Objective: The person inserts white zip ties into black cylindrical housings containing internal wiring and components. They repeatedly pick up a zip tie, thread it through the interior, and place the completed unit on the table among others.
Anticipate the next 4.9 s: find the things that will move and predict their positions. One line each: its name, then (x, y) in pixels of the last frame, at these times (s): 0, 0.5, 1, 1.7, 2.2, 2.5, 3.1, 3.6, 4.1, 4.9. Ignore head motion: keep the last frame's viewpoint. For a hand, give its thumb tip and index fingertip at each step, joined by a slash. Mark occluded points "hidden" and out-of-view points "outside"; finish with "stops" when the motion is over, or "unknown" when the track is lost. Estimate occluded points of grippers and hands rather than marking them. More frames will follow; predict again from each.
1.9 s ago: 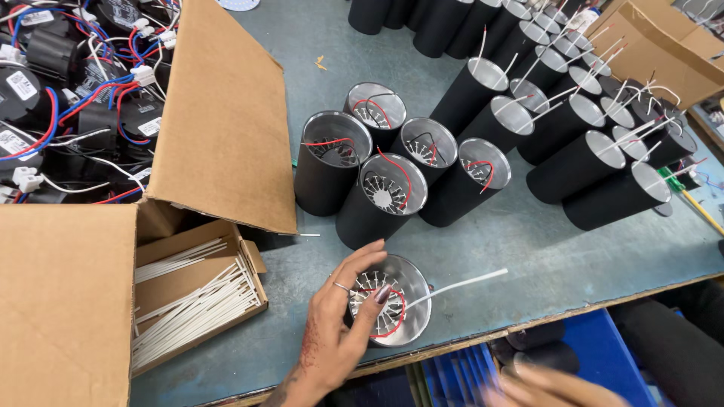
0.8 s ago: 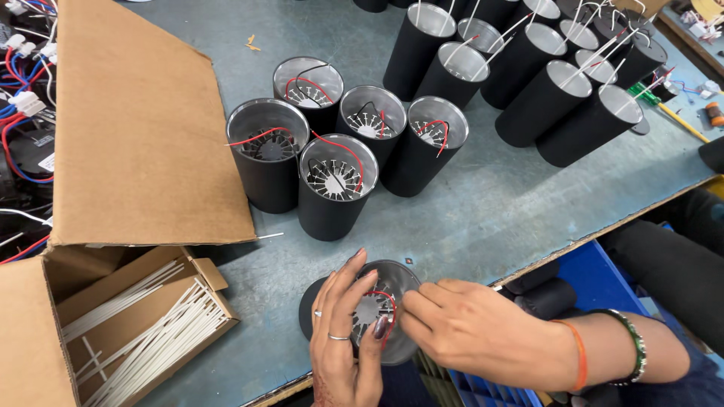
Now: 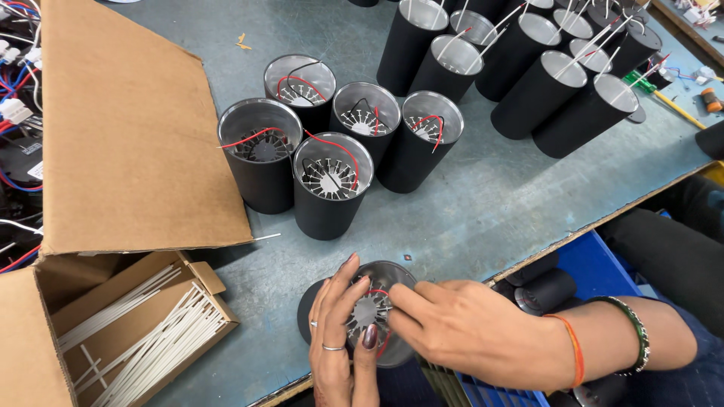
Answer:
black cylindrical housing: (360, 313) (359, 315) (357, 319) (343, 302) (376, 276) (375, 272) (350, 287) (360, 277) stops
white zip tie: hidden hidden hidden (382, 291) (421, 256) stops
white zip tie: hidden hidden hidden hidden hidden hidden (175, 291) (202, 274) (206, 272) (203, 288)
left hand: (368, 323)/(361, 278) (374, 326)/(369, 285) (375, 327)/(371, 286) (342, 345)/(299, 281) (360, 331)/(314, 277) (168, 335)/(176, 292) (163, 307)/(160, 304) (177, 271)/(127, 250) (181, 271)/(132, 250) (176, 284)/(130, 262)
right hand: (429, 339)/(417, 318) (417, 336)/(412, 322) (417, 328)/(409, 309) (412, 301)/(407, 272) (438, 304)/(389, 282) (437, 298)/(394, 284) (355, 286)/(343, 264) (324, 315)/(317, 307) (321, 318)/(312, 312) (327, 321)/(319, 312)

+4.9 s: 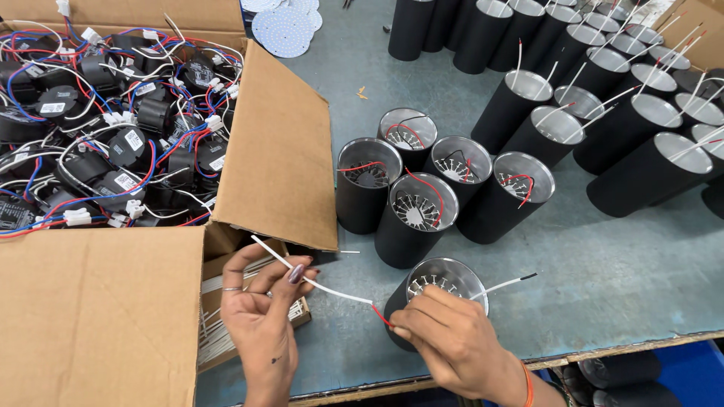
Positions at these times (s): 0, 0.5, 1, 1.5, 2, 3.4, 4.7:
white zip tie: (309, 279) (318, 272) (323, 275) (375, 300) (511, 247) (489, 276) (468, 271)
left hand: (293, 271)/(266, 248) (333, 281)/(319, 253) (347, 289)/(342, 278) (402, 309)/(393, 306) (431, 307)/(436, 288) (429, 295)/(431, 287) (431, 303)/(436, 283)
right hand: (401, 331)/(396, 321) (401, 321)/(402, 313) (405, 325)/(406, 317) (407, 326)/(415, 304) (467, 281)/(464, 269) (455, 291)/(452, 275) (447, 286)/(446, 276)

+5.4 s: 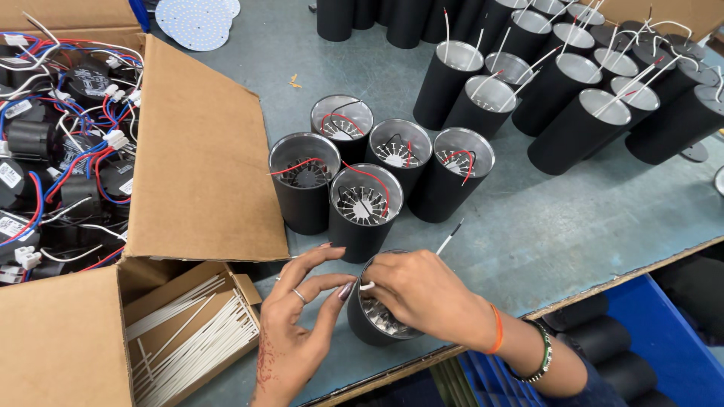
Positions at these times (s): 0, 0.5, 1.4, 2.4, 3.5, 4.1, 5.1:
black cylindrical housing: (388, 300) (390, 298) (383, 297) (509, 149) (514, 140) stops
black cylindrical housing: (363, 211) (363, 211) (363, 211) (363, 211) (359, 216) (357, 283) (358, 288)
white zip tie: (368, 286) (368, 288) hidden hidden (513, 93) stops
white zip tie: hidden hidden hidden hidden (438, 284) (463, 274) (510, 311)
left hand: (343, 292)/(351, 279) (311, 302)/(318, 285) (212, 317)/(212, 317) (195, 296)/(194, 290) (371, 241)/(364, 226) (276, 303)/(273, 291) (345, 290)/(361, 273)
right hand: (370, 295)/(373, 287) (378, 295)/(377, 287) (392, 319)/(399, 285) (500, 161)/(510, 131) (425, 294)/(415, 287) (442, 291)/(438, 284) (423, 289)/(412, 279)

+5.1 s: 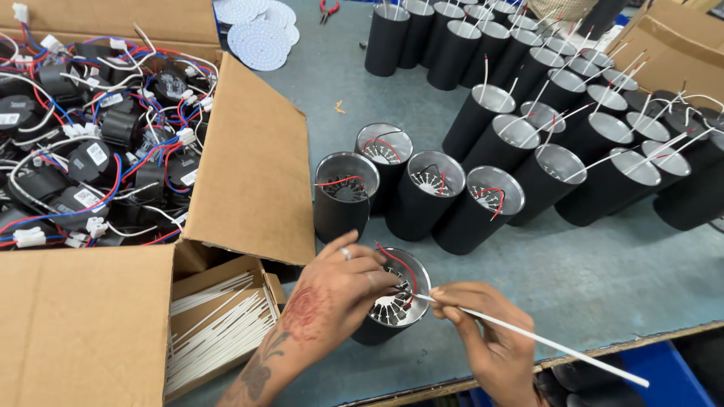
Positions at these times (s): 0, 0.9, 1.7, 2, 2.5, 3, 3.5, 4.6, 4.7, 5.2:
white zip tie: (532, 336) (533, 326) (515, 318) (506, 311) (466, 283) (425, 256) (399, 277) (402, 265) (404, 268) (390, 278)
left hand: (377, 297)/(394, 282) (378, 297)/(393, 280) (389, 297)/(395, 276) (366, 279)/(366, 255) (375, 277)/(366, 258) (381, 293)/(374, 280) (355, 285)/(360, 273) (234, 315)/(230, 310) (232, 309)/(227, 308) (353, 328)/(327, 292)
right hand: (449, 306)/(440, 295) (443, 294)/(439, 283) (430, 294)/(427, 281) (420, 281)/(420, 270) (411, 275)/(402, 262) (394, 268)/(387, 257) (376, 281)/(372, 274) (425, 274)/(426, 246) (434, 278)/(435, 254) (388, 379)/(382, 327)

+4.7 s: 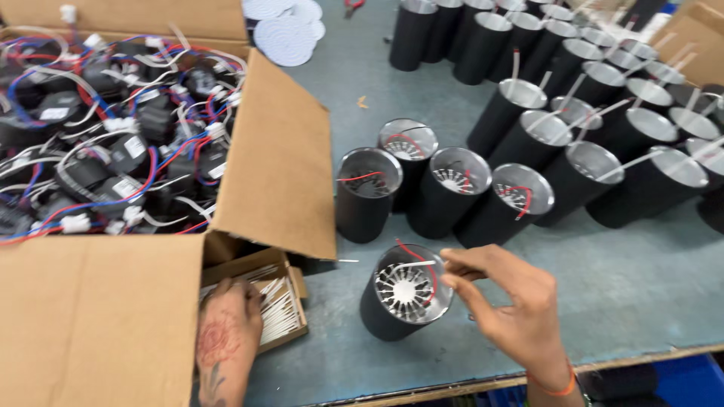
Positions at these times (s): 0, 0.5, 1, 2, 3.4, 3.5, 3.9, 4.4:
white zip tie: (419, 265) (405, 274) (386, 269) (445, 337) stops
white zip tie: hidden (379, 317) (485, 302) (585, 320) (512, 289) (515, 290) (493, 271) (494, 277)
left hand: (254, 298)/(249, 297) (367, 322)/(342, 285) (379, 261)/(379, 248) (465, 290)/(470, 283) (438, 294)/(443, 285) (437, 298)/(436, 288) (426, 295)/(428, 292) (418, 299)/(422, 294)
right hand: (448, 276)/(449, 252) (400, 372)/(395, 322) (474, 308)/(474, 304) (514, 296)/(516, 283) (452, 288)/(451, 277) (449, 288)/(449, 278) (438, 286)/(438, 273) (436, 290)/(439, 280)

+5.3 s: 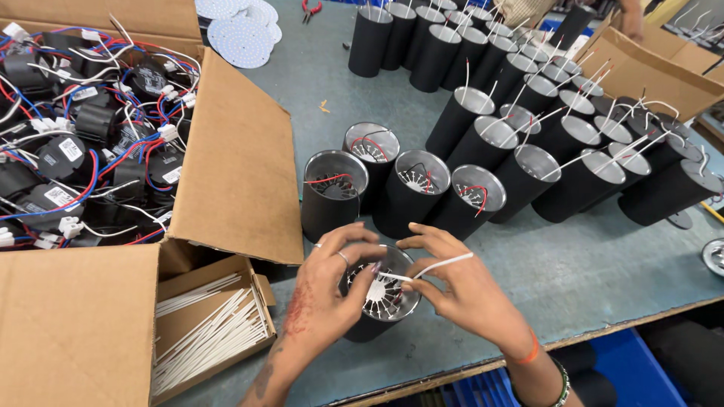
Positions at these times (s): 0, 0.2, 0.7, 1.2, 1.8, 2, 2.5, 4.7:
black cylindrical housing: (378, 293) (388, 293) (399, 306) (408, 311) (414, 312) (420, 312) (420, 310) (525, 250)
white zip tie: (441, 263) (452, 286) (450, 286) (493, 268) (534, 313) (529, 311) (512, 312) (588, 236)
left hand: (372, 271)/(380, 251) (376, 276)/(398, 251) (409, 307)/(435, 272) (424, 313)/(449, 278) (436, 314)/(461, 280) (431, 312)/(459, 279) (426, 304)/(452, 277) unknown
right hand: (405, 291)/(410, 283) (416, 305)/(419, 292) (433, 318)/(433, 310) (468, 348)/(447, 316) (453, 343)/(444, 328) (455, 338)/(448, 325) (441, 342)/(444, 338) (540, 273)/(530, 245)

